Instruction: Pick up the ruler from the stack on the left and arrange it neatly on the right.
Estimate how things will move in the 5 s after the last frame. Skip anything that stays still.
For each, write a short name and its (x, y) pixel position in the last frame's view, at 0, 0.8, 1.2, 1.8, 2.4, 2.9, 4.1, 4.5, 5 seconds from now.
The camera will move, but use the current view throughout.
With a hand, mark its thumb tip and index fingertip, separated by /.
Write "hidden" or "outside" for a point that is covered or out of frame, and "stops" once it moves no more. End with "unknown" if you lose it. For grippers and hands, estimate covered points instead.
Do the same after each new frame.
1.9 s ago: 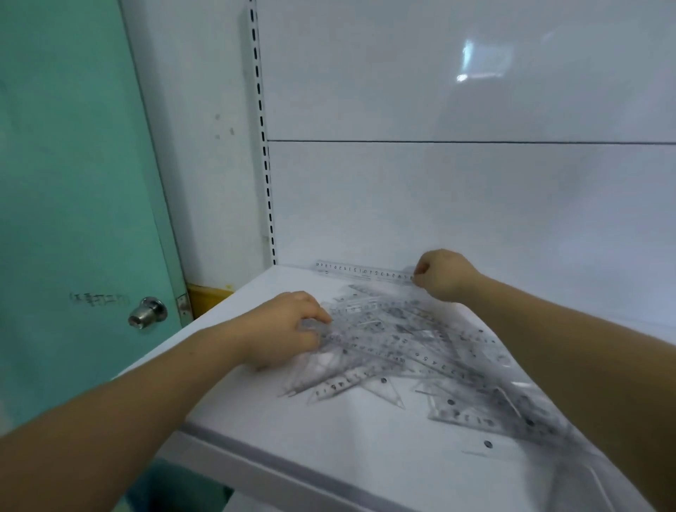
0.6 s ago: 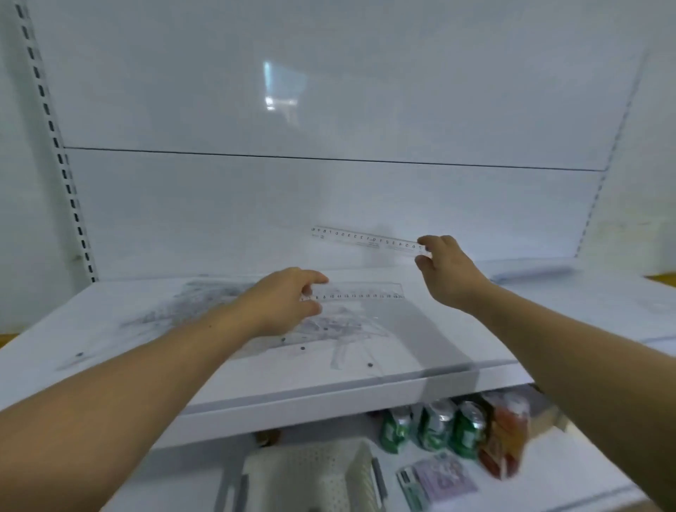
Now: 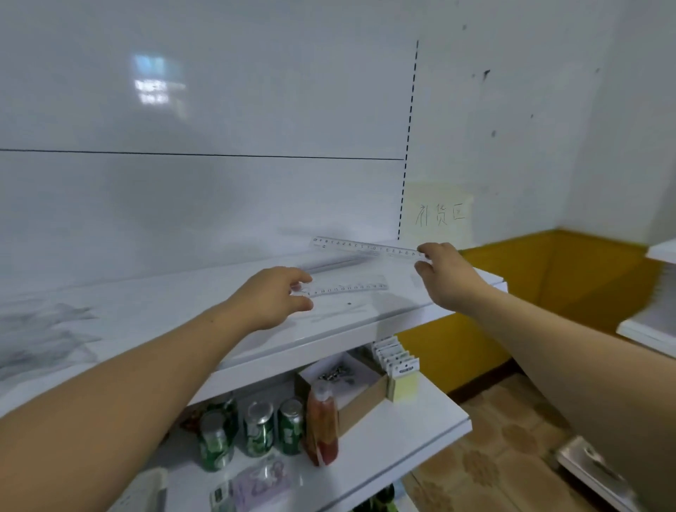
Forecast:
clear straight ruler: (369, 248) (337, 253) (350, 258) hidden hidden hidden hidden hidden hidden
clear straight ruler: (340, 285) (339, 269) (347, 253) (345, 255) (351, 255) (348, 256) hidden hidden hidden
left hand: (315, 303)/(312, 278) (319, 277)/(316, 262) (330, 260)/(321, 246) (339, 262)/(325, 254) (351, 264)/(340, 257) (352, 266)/(326, 247) (199, 316)/(156, 295) outside outside
right hand: (418, 259)/(419, 245) (366, 244)/(358, 240) (384, 259)/(383, 244) (387, 261)/(385, 256) (387, 261)/(385, 255) (387, 261)/(379, 249) (221, 276)/(209, 255) outside outside

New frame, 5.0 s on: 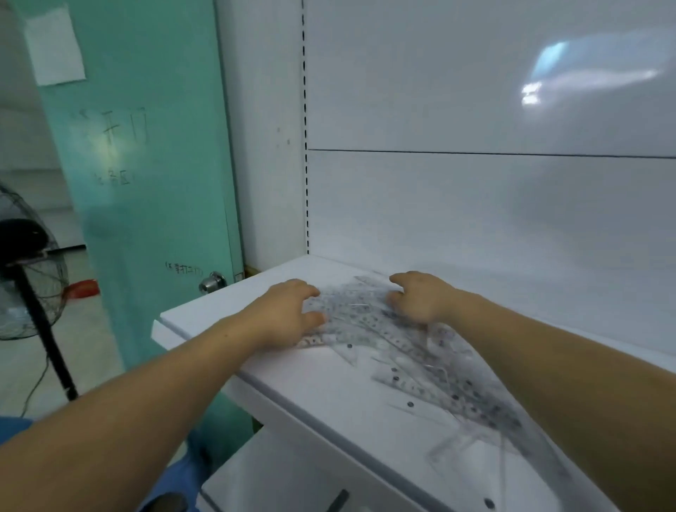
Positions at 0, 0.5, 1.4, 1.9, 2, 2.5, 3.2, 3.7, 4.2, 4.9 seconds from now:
clear triangle ruler with faint markings: hidden hidden (330, 288) (334, 285) (337, 288) (393, 272) hidden outside outside hidden
clear straight ruler: hidden (371, 276) (388, 294) (402, 299) (405, 301) (493, 291) hidden outside outside outside
left hand: (327, 312)/(319, 286) (337, 304)/(351, 292) (303, 270)/(321, 275) (318, 269)/(320, 282) (315, 275)/(319, 289) (352, 272)/(364, 271) outside outside outside unknown
right hand: (388, 291)/(394, 284) (400, 276)/(409, 269) (401, 303)/(425, 293) (419, 315)/(448, 305) (425, 319)/(454, 308) (539, 324)/(566, 296) unknown

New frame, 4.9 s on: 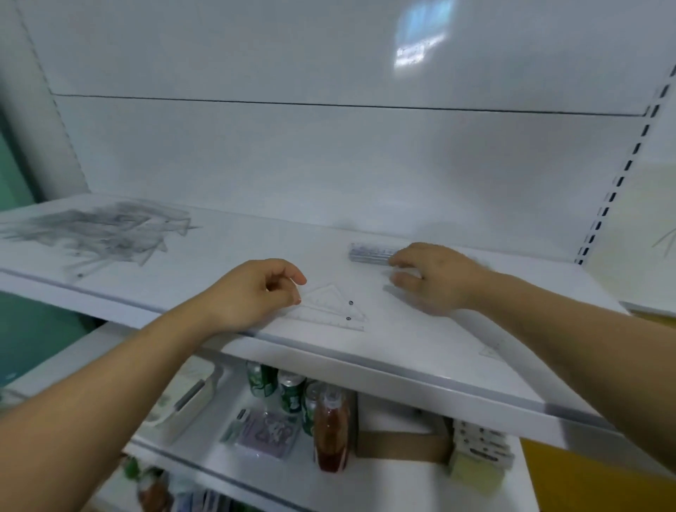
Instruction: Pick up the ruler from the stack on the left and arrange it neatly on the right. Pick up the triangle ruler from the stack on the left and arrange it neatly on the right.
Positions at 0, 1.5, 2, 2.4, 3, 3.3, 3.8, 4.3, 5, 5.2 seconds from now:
clear triangle ruler with bold numbers: hidden hidden (68, 215) (70, 212) (60, 207) (51, 199) (42, 199) (124, 281) (320, 309) (331, 316)
clear triangle ruler with faint markings: hidden hidden hidden (95, 208) (98, 207) (79, 198) (104, 215) (172, 308) (469, 374) (485, 354)
left hand: (292, 293)/(305, 285) (43, 247)/(49, 232) (70, 220)/(79, 211) (66, 223)/(75, 194) (57, 213)/(64, 189) (52, 208)/(57, 179) (38, 207)/(56, 178) (106, 301)/(149, 245) (311, 326)/(322, 284) (322, 328)/(333, 295)
right hand: (391, 273)/(387, 259) (95, 235)/(135, 217) (99, 214)/(112, 212) (94, 213)/(106, 214) (94, 219)/(117, 200) (83, 201)/(88, 196) (95, 224)/(123, 197) (149, 328)/(204, 279) (470, 394)/(515, 348) (511, 369)/(532, 329)

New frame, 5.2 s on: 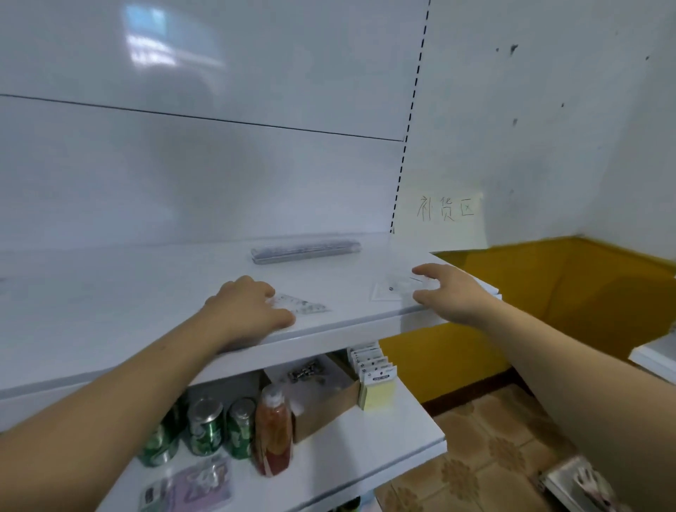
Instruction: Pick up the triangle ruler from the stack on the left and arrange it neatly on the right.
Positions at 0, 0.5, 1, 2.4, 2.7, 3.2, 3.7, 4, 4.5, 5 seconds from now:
left hand: (293, 315)/(274, 291) (288, 304)/(282, 293) (248, 331)/(225, 302) outside outside outside outside outside outside outside
right hand: (414, 289)/(412, 265) (407, 281)/(395, 275) (333, 275)/(322, 254) outside outside outside outside outside outside (109, 242)/(135, 217)

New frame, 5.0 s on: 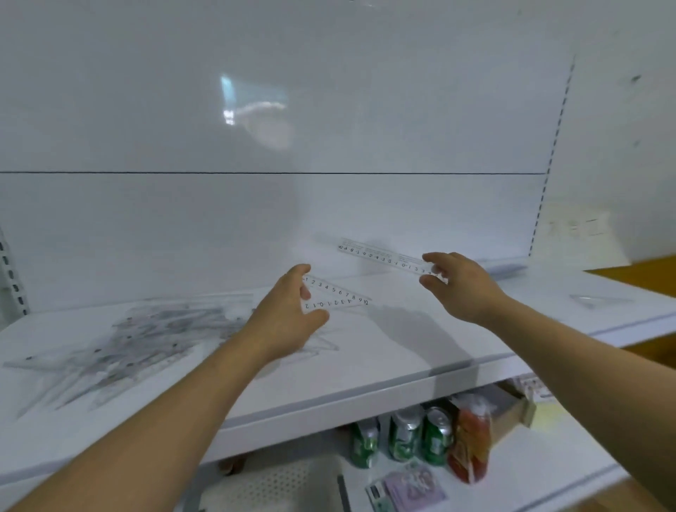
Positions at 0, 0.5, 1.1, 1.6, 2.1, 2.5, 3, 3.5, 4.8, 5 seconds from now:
clear narrow triangle ruler with bold numbers: (328, 296) (495, 286) (488, 295) (521, 290) (595, 301) (598, 303) hidden hidden hidden hidden
clear straight ruler: (388, 259) (573, 262) (512, 262) (511, 267) (543, 265) (543, 265) hidden hidden hidden hidden
left hand: (327, 306)/(310, 261) (513, 300)/(479, 265) (502, 303)/(480, 280) (544, 297)/(509, 274) (616, 303)/(581, 277) (610, 301)/(580, 287) (509, 322)/(468, 303) (294, 394)/(241, 370) (127, 361)/(128, 345) (125, 364)/(123, 344)
right hand: (422, 273)/(423, 254) (587, 275)/(581, 258) (520, 264)/(510, 255) (512, 268)/(496, 258) (574, 281)/(555, 273) (575, 277)/(557, 271) (498, 283)/(468, 268) (321, 331)/(302, 303) (222, 320)/(209, 321) (229, 324)/(210, 320)

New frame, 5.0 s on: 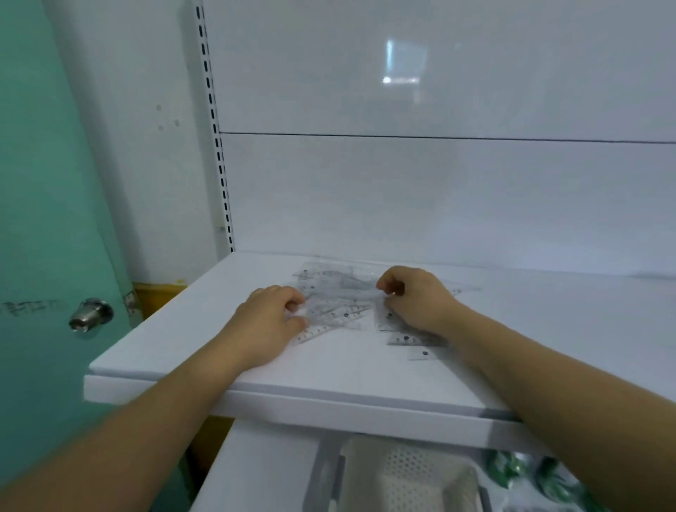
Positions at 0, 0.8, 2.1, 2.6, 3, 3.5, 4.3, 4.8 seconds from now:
clear triangle ruler with faint markings: (327, 303) (321, 287) outside outside outside outside outside outside
clear triangle ruler with faint markings: (361, 285) (364, 276) outside outside outside outside stops
left hand: (308, 313)/(305, 294) (292, 291)/(293, 274) outside outside outside outside outside outside
right hand: (394, 297)/(378, 289) (390, 276)/(373, 270) outside outside outside outside outside outside

